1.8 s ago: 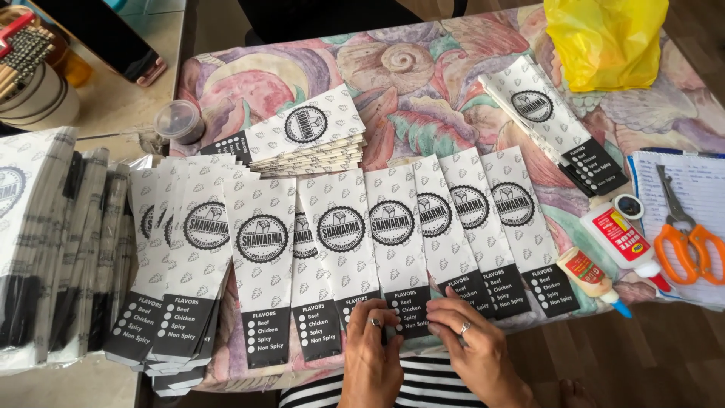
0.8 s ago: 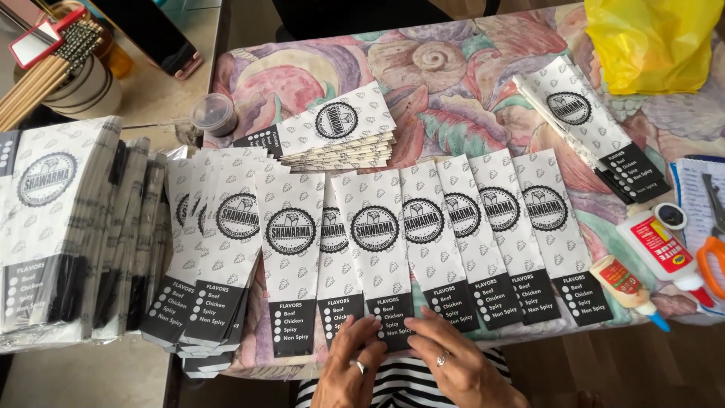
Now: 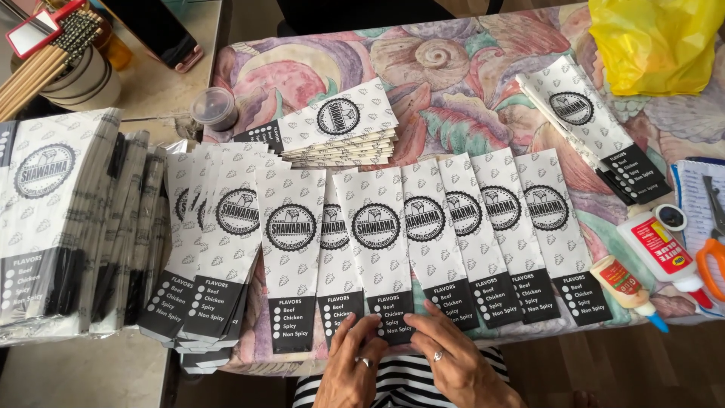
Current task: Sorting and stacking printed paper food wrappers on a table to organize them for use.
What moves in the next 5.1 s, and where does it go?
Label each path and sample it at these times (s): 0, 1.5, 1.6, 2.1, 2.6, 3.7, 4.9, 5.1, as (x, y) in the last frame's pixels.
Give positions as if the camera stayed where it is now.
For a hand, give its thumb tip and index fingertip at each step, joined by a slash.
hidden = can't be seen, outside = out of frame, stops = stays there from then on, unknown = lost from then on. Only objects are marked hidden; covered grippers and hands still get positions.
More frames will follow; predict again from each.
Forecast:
shawarma paper wrapper: (381, 255) (412, 246) stops
shawarma paper wrapper: (336, 264) (363, 254) (363, 253) (363, 258) (359, 260) (366, 256) (376, 252) (376, 252)
left hand: (377, 347)/(382, 343) (414, 346)/(394, 316) (409, 352)/(391, 319) (366, 353)/(363, 346) (364, 340)/(356, 348) (340, 341)/(318, 320) (315, 364)/(318, 358) (316, 355)/(315, 357)
right hand: (417, 341)/(412, 335) (443, 327)/(428, 315) (434, 336)/(420, 323) (397, 351)/(395, 344) (390, 339)/(391, 342) (393, 337)/(386, 321) (355, 352)/(348, 347) (349, 351)/(346, 346)

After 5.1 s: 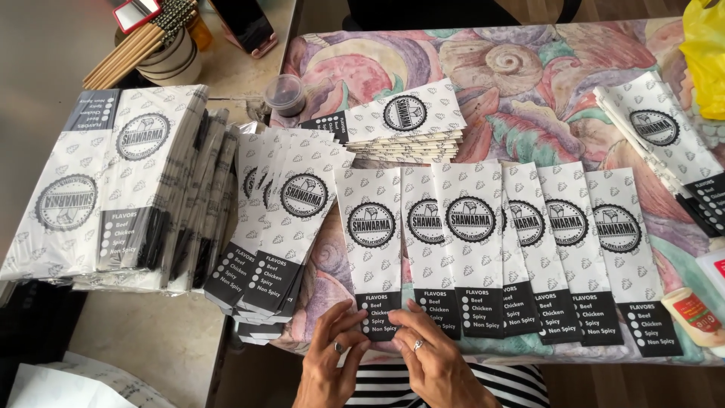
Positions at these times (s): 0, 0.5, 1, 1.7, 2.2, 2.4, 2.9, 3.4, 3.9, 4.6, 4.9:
shawarma paper wrapper: (374, 254) (372, 254) (374, 250) (363, 231) (479, 276) hidden hidden hidden hidden hidden hidden
stack of shawarma wrappers: hidden hidden hidden hidden (495, 252) (497, 268) (492, 262) (475, 244) (467, 225) (486, 257) (482, 237)
left hand: (364, 342)/(363, 342) (363, 338)/(361, 314) (360, 328)/(358, 312) (396, 279)/(362, 234) (470, 283)/(430, 236) (492, 299)/(460, 239) (455, 264)/(443, 233) (486, 286)/(451, 247) (471, 279)/(440, 240) (463, 271)/(440, 229) (460, 273)/(436, 245)
right hand: (397, 342)/(393, 337) (384, 333)/(389, 329) (402, 325)/(396, 326) (572, 322)/(617, 279) (542, 290)/(588, 252) (516, 291)/(552, 248) (551, 238)/(615, 188) (499, 285)/(526, 254) (513, 291)/(522, 243) (575, 310)/(577, 273) (568, 305)/(590, 272)

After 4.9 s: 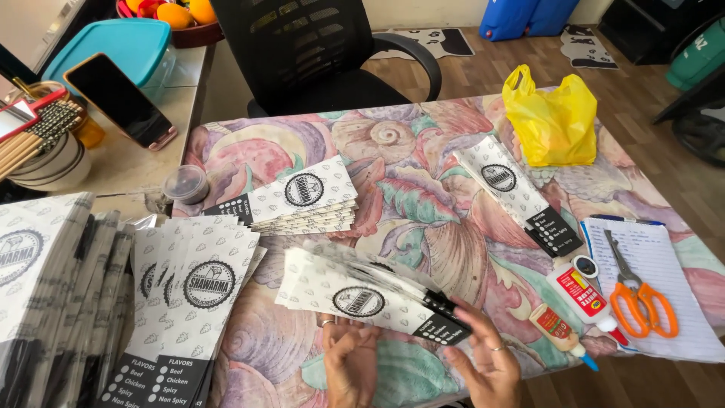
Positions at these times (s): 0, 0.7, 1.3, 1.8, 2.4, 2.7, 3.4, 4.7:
stack of shawarma wrappers: (376, 297) (369, 324) (388, 334) (404, 344) (406, 350) (404, 354) (400, 350) (403, 348)
left hand: (364, 334)/(341, 311) (360, 340)/(333, 290) (325, 368)/(292, 316) (352, 368)/(320, 307) (359, 372)/(330, 311) (356, 388)/(328, 312) (349, 362)/(326, 308) (354, 361)/(328, 305)
right hand: (451, 347)/(462, 314) (453, 349)/(485, 290) (464, 346)/(463, 322) (497, 359)/(492, 346) (531, 362)/(533, 307) (520, 347)/(507, 336) (504, 348)/(501, 331) (510, 350)/(510, 344)

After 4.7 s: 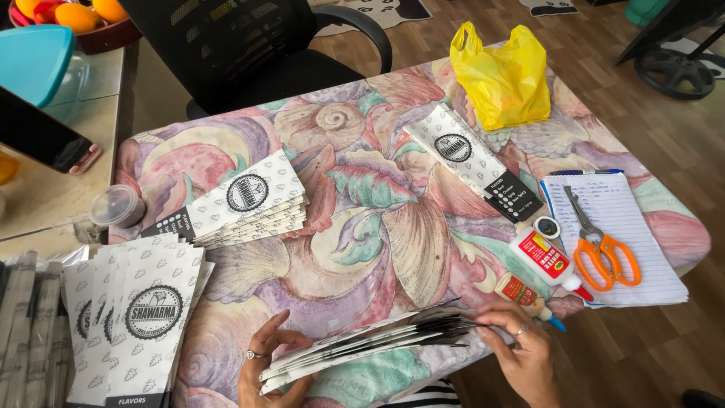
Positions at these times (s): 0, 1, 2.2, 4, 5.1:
stack of shawarma wrappers: (368, 346) (363, 356) hidden hidden (389, 355)
left hand: (318, 369)/(284, 315) (308, 370)/(290, 324) (365, 376)/(368, 394) (417, 369)/(410, 374) (330, 339)/(333, 335)
right hand: (479, 329)/(478, 323) (443, 353)/(447, 298) (407, 367)/(402, 359) (426, 359)/(420, 354) (433, 339)/(426, 315)

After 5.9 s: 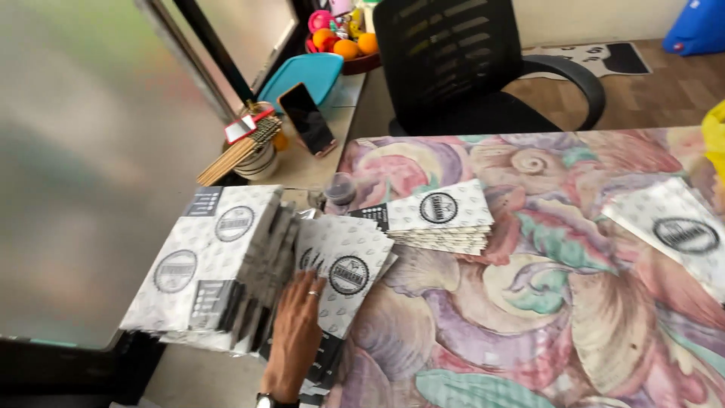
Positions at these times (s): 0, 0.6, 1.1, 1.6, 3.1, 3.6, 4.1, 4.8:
stack of shawarma wrappers: (659, 316) (714, 259) stops
shawarma paper wrapper: (338, 304) (480, 338) (510, 340) (571, 343) (555, 347) (552, 346) (555, 343) (667, 349)
shawarma paper wrapper: hidden (444, 322) (457, 334) (462, 330) (462, 336) (462, 336) (462, 336) (550, 348)
left hand: (296, 318)/(322, 278) (465, 355)/(453, 312) (484, 405)/(491, 383) (482, 378)/(489, 352) outside outside outside outside

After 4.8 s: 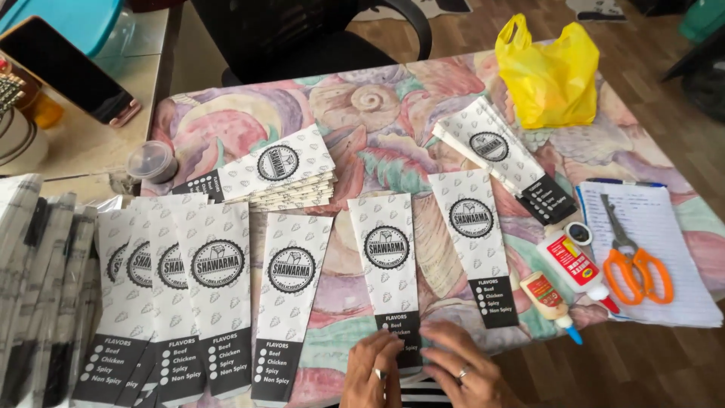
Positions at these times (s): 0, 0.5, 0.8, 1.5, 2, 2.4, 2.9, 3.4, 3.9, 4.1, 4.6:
shawarma paper wrapper: (390, 277) (394, 275) (396, 273) (396, 269) (439, 256) (437, 259) (437, 259) (437, 259) (437, 259) (437, 259) (447, 263)
shawarma paper wrapper: (285, 304) (285, 304) (285, 304) (285, 304) (285, 304) (285, 300) (381, 276) (381, 278) (382, 276) (383, 274) (406, 273)
left hand: (394, 358)/(402, 343) (413, 368)/(405, 363) (412, 363)/(406, 362) (415, 354)/(417, 326) (459, 339)/(463, 306) (264, 366)/(288, 325) (389, 328)/(390, 300) (403, 372)/(397, 366) (385, 361)/(398, 350) (391, 362)/(402, 337) (414, 354)/(416, 328)
right hand: (421, 367)/(421, 353) (426, 368)/(428, 355) (431, 358)/(430, 356) (482, 330)/(468, 311) (503, 325)/(491, 308) (479, 335)/(469, 323) (435, 354)/(432, 341) (414, 369)/(414, 360) (421, 352)/(419, 357) (457, 343)/(445, 332) (458, 341)/(456, 323)

